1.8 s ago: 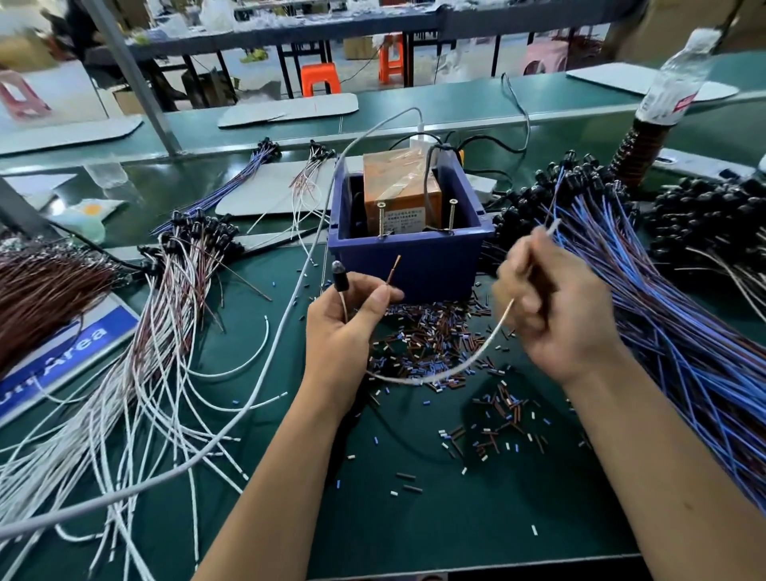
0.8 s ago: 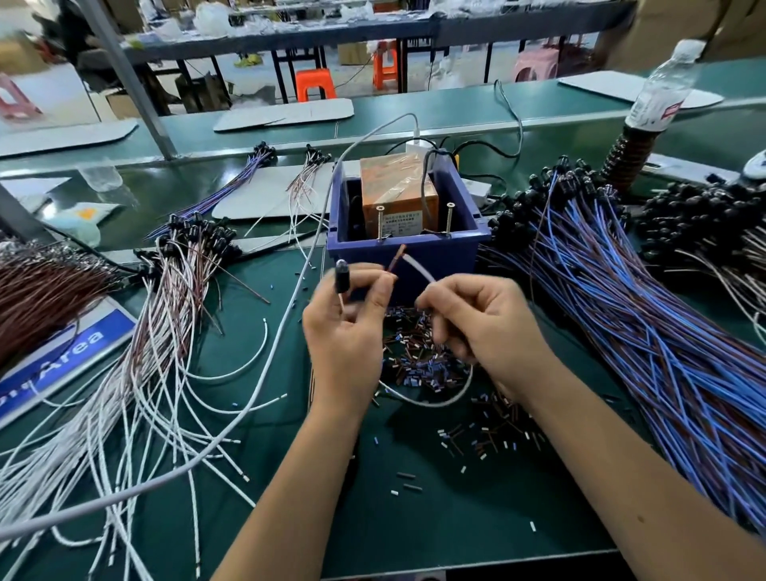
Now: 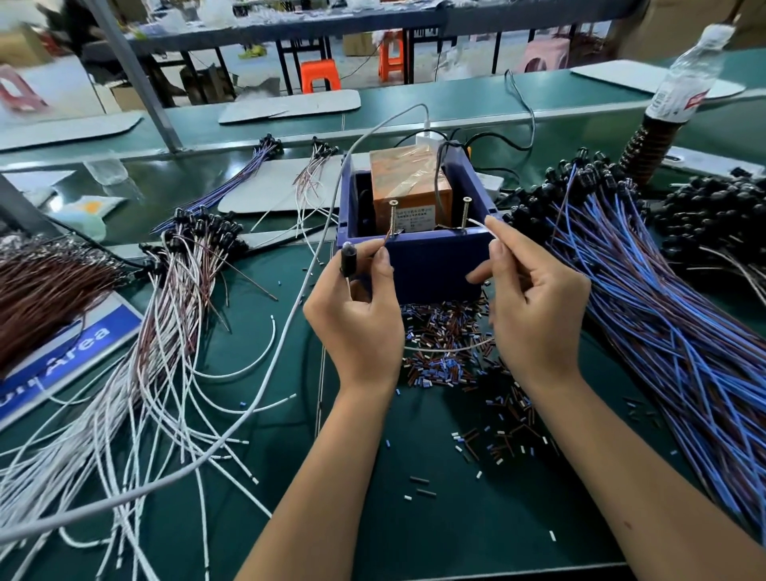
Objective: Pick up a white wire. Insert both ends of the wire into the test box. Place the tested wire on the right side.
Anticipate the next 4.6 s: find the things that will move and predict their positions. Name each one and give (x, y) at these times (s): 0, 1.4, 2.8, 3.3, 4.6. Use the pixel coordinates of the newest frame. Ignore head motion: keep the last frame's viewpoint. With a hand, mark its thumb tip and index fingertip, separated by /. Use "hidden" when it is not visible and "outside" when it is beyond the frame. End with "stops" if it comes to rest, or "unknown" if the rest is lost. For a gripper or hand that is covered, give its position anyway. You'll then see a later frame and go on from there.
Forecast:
white wire with black lamp: (440, 351) (575, 368) outside hidden hidden
left hand: (373, 254)/(379, 247) (514, 214)/(530, 208) outside (451, 341)/(448, 356) (184, 258)/(184, 248)
right hand: (505, 241)/(497, 215) (665, 237)/(658, 205) outside (453, 279)/(458, 288) (202, 317)/(221, 307)

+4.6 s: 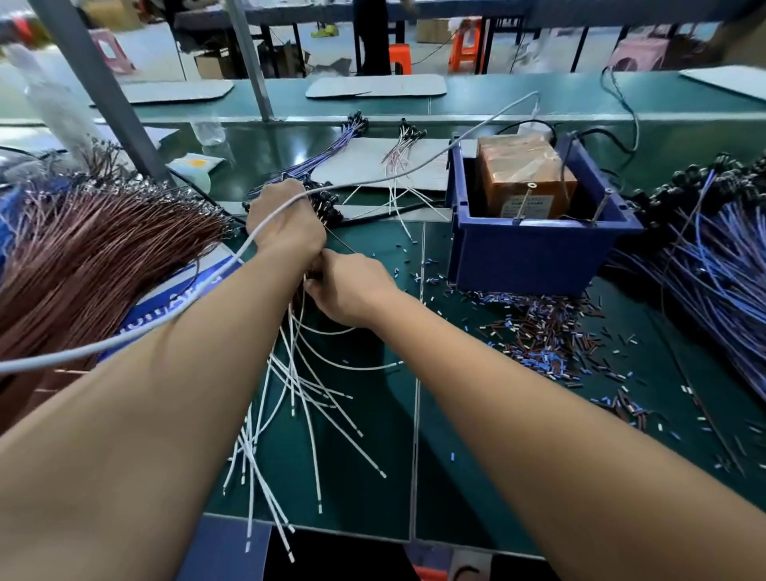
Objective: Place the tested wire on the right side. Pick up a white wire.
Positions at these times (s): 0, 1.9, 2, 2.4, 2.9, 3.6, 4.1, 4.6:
white wire with black lamp: hidden (596, 169) (601, 212) (542, 290) (561, 292) (571, 258) (592, 274) (547, 404)
right hand: (308, 276)/(320, 270) (647, 185)/(622, 216) (628, 207)/(613, 232) (555, 282)/(553, 286) (580, 273)/(582, 275) (621, 247)/(571, 273) (753, 271)/(717, 277) (564, 269)/(550, 320)

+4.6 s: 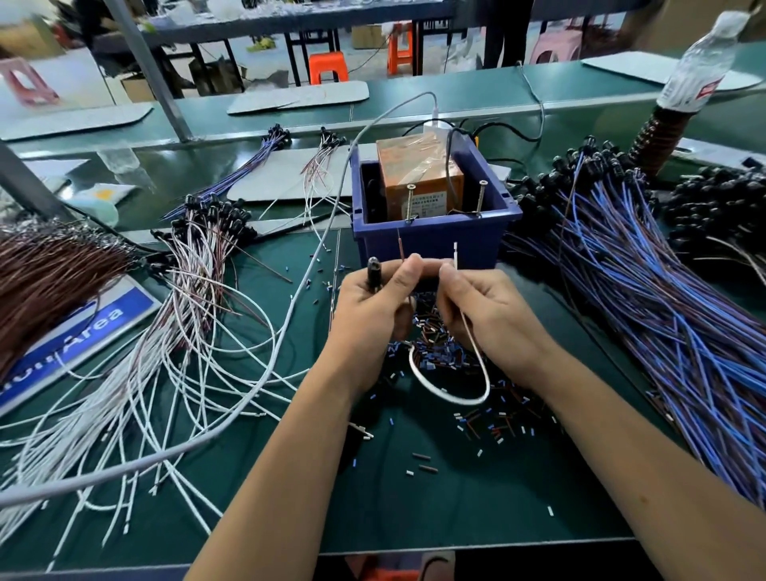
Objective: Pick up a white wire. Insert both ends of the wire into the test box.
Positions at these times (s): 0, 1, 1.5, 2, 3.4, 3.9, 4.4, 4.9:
white wire with black lamp: (440, 395) (421, 443) (425, 444) (430, 439) (441, 359) (440, 359) (436, 354) (437, 353)
left hand: (415, 259)/(440, 268) (426, 274)/(445, 301) (423, 272)/(442, 299) (416, 265)/(442, 289) (390, 238)/(411, 241) (362, 247)/(362, 230) (368, 235)/(376, 254) (379, 232)/(387, 249)
right hand: (443, 262)/(431, 314) (445, 268)/(444, 279) (526, 217)/(504, 236) (529, 235)/(503, 226) (478, 242)/(458, 254) (492, 247)/(483, 234) (491, 245)/(480, 238) (490, 247)/(478, 238)

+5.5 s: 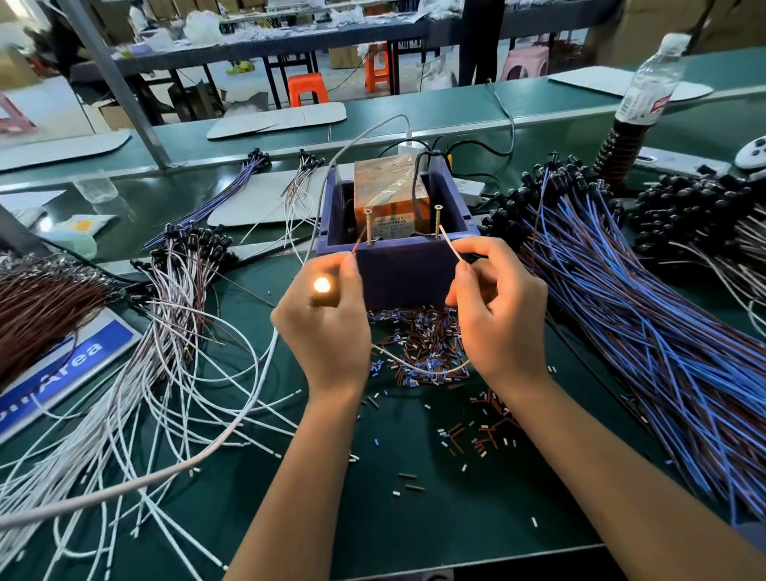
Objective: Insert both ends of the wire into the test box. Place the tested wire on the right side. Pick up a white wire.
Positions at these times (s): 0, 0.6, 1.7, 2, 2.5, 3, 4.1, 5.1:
white wire with black lamp: (416, 368) outside hidden hidden hidden hidden hidden hidden
white wire with black lamp: hidden hidden hidden hidden hidden hidden (454, 331) (413, 284)
left hand: (343, 254)/(355, 264) outside outside (715, 259)/(753, 297) (261, 303)/(265, 319) (135, 190)/(149, 205) (279, 174)/(319, 194) (387, 294)/(388, 301)
right hand: (467, 264)/(454, 253) outside outside outside (308, 356)/(329, 369) (168, 312)/(182, 318) (371, 234)/(367, 243) (408, 280)/(412, 281)

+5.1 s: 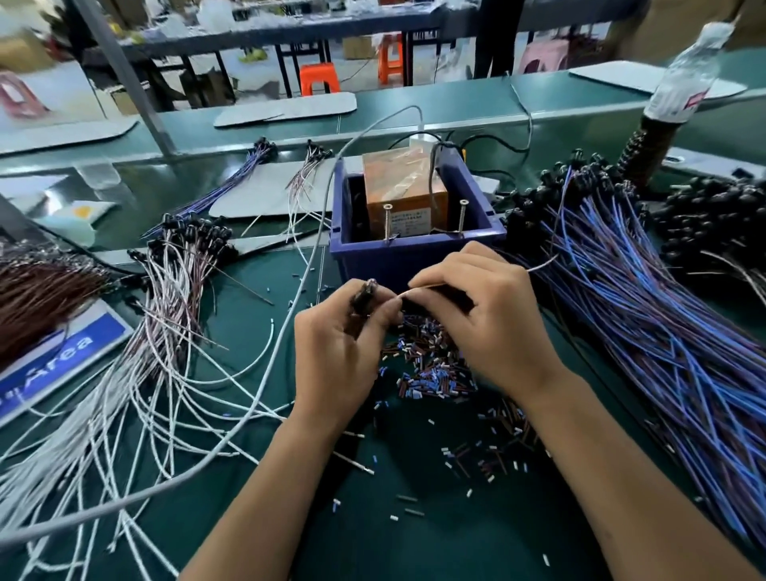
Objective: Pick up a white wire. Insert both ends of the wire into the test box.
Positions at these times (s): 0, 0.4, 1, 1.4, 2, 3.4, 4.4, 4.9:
white wire with black lamp: (419, 289) (416, 251) (455, 270) (441, 257) (441, 267) (449, 281) (415, 284) (416, 345)
left hand: (391, 298)/(392, 306) (375, 292)/(381, 302) (406, 303)/(402, 322) (388, 300)/(387, 319) (393, 306)/(391, 323) (385, 286)/(402, 315) (381, 281)/(417, 291) (390, 286)/(412, 322)
right hand: (414, 285)/(419, 286) (439, 266)/(434, 298) (423, 279)/(428, 300) (473, 242)/(465, 271) (428, 281)/(423, 287) (482, 242)/(459, 253) (410, 293)/(419, 353) (415, 289)/(406, 299)

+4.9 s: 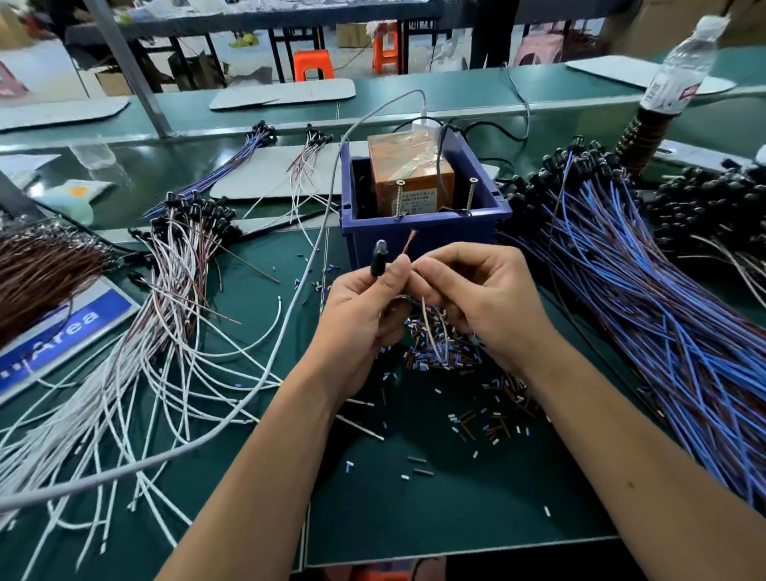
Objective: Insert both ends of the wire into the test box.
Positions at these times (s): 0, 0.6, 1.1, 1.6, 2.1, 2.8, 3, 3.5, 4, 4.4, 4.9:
white wire with black lamp: (426, 317) (425, 305) (406, 260) (428, 271) (431, 284) (431, 277) (432, 278) (433, 281) (429, 277) (430, 279) (433, 284)
left hand: (402, 260)/(423, 294) (386, 244)/(416, 271) (383, 224)/(413, 248) (358, 236)/(393, 246) (377, 233)/(401, 270) (395, 227)/(400, 264) (395, 226)/(396, 265) (398, 226)/(394, 264) (366, 217)/(399, 226) (371, 218)/(374, 228) (377, 221)/(389, 229)
right hand: (425, 264)/(416, 274) (439, 247)/(444, 265) (418, 257)/(403, 262) (498, 223)/(482, 230) (491, 234)/(476, 230) (487, 237)/(472, 233) (488, 237)/(474, 234) (489, 239)/(474, 238) (513, 230)/(494, 222) (507, 229)/(489, 208) (493, 223)/(480, 215)

